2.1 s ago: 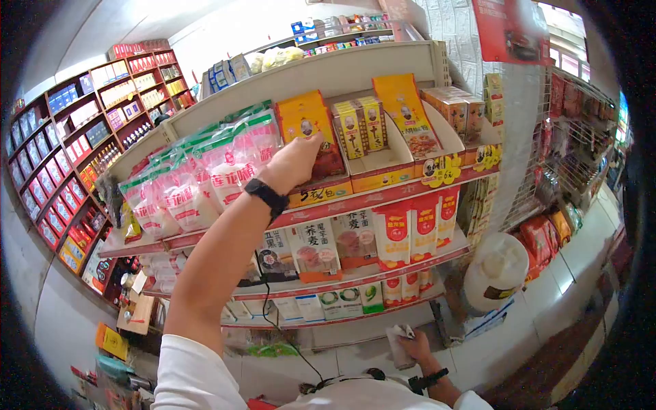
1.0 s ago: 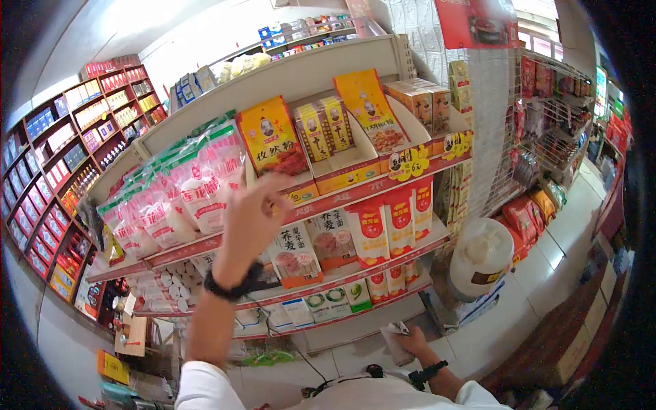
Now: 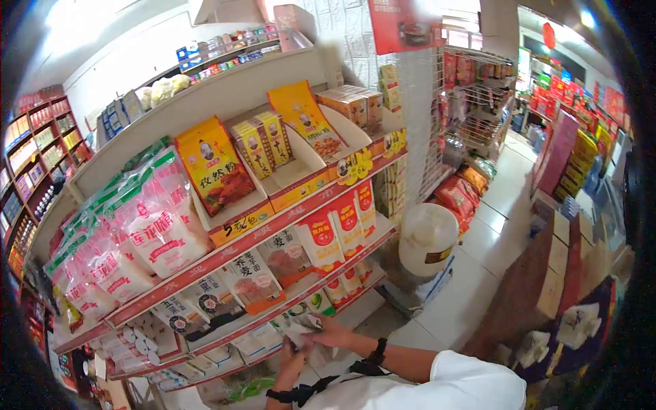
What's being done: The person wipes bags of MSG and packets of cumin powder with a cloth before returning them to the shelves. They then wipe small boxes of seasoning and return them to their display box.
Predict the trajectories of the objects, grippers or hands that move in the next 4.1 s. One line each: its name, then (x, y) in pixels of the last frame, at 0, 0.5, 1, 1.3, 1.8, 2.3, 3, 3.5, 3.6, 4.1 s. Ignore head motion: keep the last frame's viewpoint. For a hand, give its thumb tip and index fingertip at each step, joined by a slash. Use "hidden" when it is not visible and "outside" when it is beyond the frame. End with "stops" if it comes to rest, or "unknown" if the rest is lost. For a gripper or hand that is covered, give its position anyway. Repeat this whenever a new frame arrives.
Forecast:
white cleaning cloth: (303, 329) (342, 334) (390, 292) (421, 260) (435, 243) (450, 238) (474, 185) (444, 186) (439, 204) (393, 242)
small orange seasoning box: (356, 113) (356, 113) (356, 113) (356, 113) (356, 113) (364, 116) (424, 172) (414, 238) (402, 247) hidden
left hand: (311, 345)/(298, 334) (348, 347)/(331, 326) (348, 311)/(340, 322) (384, 284)/(379, 299) (415, 171)/(408, 150) (384, 115)/(375, 92) (436, 171)/(439, 150) (410, 242)/(414, 219) (403, 246)/(407, 225) (379, 267)/(368, 248)
right hand: (306, 336)/(305, 319) (341, 334)/(337, 330) (397, 278)/(381, 288) (428, 246)/(414, 256) (437, 229)/(424, 240) (454, 223)/(440, 231) (476, 190)/(469, 179) (440, 193)/(438, 180) (436, 215)/(431, 194) (404, 234)/(398, 215)

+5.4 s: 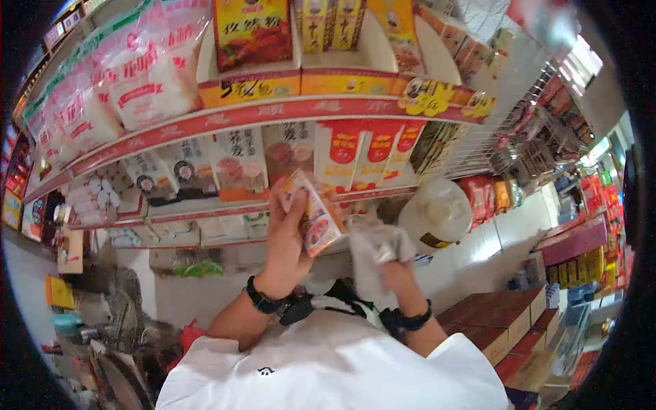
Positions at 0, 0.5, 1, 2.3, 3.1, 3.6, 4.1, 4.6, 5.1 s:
white cleaning cloth: (376, 251) (407, 244) (434, 247) (452, 239) (454, 239) (517, 208) (514, 215) (514, 212) (504, 208)
small orange seasoning box: (314, 215) (344, 200) (537, 62) (484, 60) (533, 83) (564, 105) stops
small orange seasoning box: (474, 64) (474, 64) (474, 64) (474, 64) (481, 66) (517, 199) (473, 224) (483, 221) (493, 206)
left hand: (306, 196)/(294, 179) (341, 183)/(323, 167) (537, 70)/(531, 29) (483, 53)/(490, 38) (495, 73)/(500, 58) (527, 201)/(541, 187) (488, 225)/(495, 209) (504, 223)/(507, 213) (514, 204)/(511, 187)
right hand: (369, 255)/(375, 231) (405, 250)/(401, 221) (433, 237)/(432, 227) (452, 232)/(449, 225) (454, 235)/(453, 226) (521, 207)/(519, 199) (512, 222)/(513, 212) (512, 212)/(516, 200) (502, 202)/(503, 193)

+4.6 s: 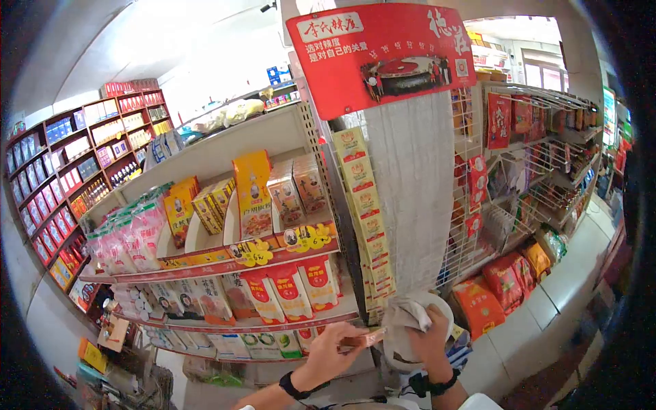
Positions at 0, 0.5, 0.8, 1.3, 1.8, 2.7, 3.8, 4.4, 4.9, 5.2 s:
white cleaning cloth: (407, 323) (410, 318) (382, 341) (382, 351) (403, 350) (394, 356) (401, 353) stops
small orange seasoning box: (363, 339) (352, 325) (336, 308) (344, 306) (309, 174) (310, 190) stops
left hand: (365, 341)/(363, 330) (340, 322)/(331, 306) (320, 311)/(320, 305) (323, 307)/(315, 296) (302, 166)/(296, 150) (304, 186)/(299, 169) (306, 188)/(303, 163) (309, 198)/(308, 168) (311, 201)/(316, 168) (314, 179)/(318, 168)
right hand: (404, 324)/(409, 308) (402, 314)/(407, 302) (378, 342)/(389, 323) (383, 349)/(385, 331) (400, 351)/(409, 336) (390, 352)/(401, 339) (395, 350)/(407, 340) (398, 351)/(404, 339) stops

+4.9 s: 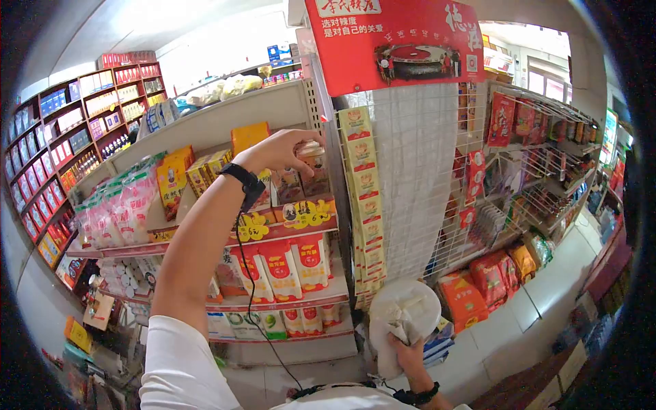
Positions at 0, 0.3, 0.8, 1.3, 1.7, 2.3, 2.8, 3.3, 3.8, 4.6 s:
white cleaning cloth: (391, 338) (392, 337) (393, 337) (396, 319) (296, 338) (210, 331) (191, 332) (186, 327) (182, 309) (169, 347)
small orange seasoning box: hidden hidden (307, 134) (271, 240) (258, 311) (188, 314) (164, 320) (164, 329) (165, 342) (171, 346)
left hand: (314, 175)/(322, 142) (319, 154)/(323, 144) (310, 125)/(316, 119) (235, 202)/(231, 190) (238, 288)/(242, 291) (188, 315)/(195, 310) (157, 319)/(163, 316) (148, 318)/(161, 311) (155, 337)/(168, 325) (162, 337)/(169, 328)
right hand: (390, 335)/(394, 327) (392, 336)/(395, 325) (396, 335)/(400, 325) (398, 316)/(407, 303) (301, 342)/(296, 325) (211, 338)/(212, 322) (189, 334)/(190, 321) (183, 330)/(186, 317) (179, 310)/(180, 298) (174, 355)/(170, 341)

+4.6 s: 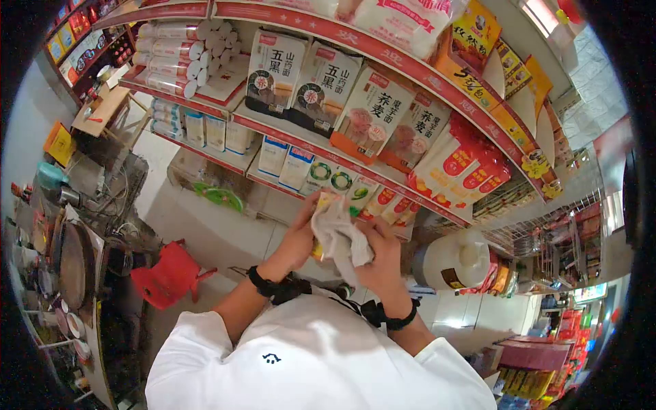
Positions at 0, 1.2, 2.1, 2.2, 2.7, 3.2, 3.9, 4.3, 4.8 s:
white cleaning cloth: (341, 236) (387, 238) (430, 248) (447, 253) (474, 259) (474, 266) (470, 270) (477, 271) (461, 269)
small orange seasoning box: (322, 225) (311, 219) (575, 205) (598, 183) (581, 158) (569, 159) (571, 148) stops
left hand: (323, 211)/(328, 191) (315, 220)/(312, 194) (580, 225)/(588, 173) (602, 199)/(609, 160) (585, 168)/(590, 155) (570, 167)/(580, 157) (572, 148)/(572, 133) (578, 151)/(578, 141) (578, 158)/(581, 145)
right hand: (353, 252)/(355, 228) (385, 240)/(392, 220) (430, 252)/(433, 230) (446, 255)/(448, 234) (475, 263)/(472, 250) (476, 272)/(472, 258) (473, 275)/(469, 263) (479, 277)/(475, 262) (464, 276)/(461, 265)

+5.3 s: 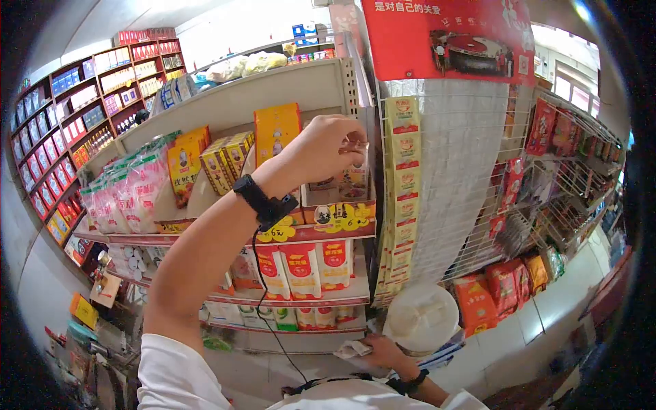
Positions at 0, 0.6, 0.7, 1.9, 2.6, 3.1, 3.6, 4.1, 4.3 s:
white cleaning cloth: (354, 352) (353, 353) (353, 353) (358, 348) (262, 359) (229, 322) (199, 332) (189, 346) (183, 330)
small orange seasoning box: hidden hidden hidden (226, 243) (241, 324) (214, 330) (184, 333) (170, 323) (178, 330)
left hand: (360, 157)/(359, 141) (356, 167)/(356, 136) (356, 166)/(357, 134) (195, 213)/(189, 184) (224, 311)/(240, 311) (200, 312)/(212, 317) (173, 317)/(184, 318) (160, 314)/(169, 313) (170, 321)/(179, 315)
right hand: (353, 358)/(360, 344) (353, 361)/(360, 346) (353, 362)/(358, 347) (354, 353)/(355, 334) (266, 360)/(264, 344) (222, 325)/(229, 311) (194, 332)/(197, 321) (187, 345)/(187, 333) (182, 329)/(181, 320)

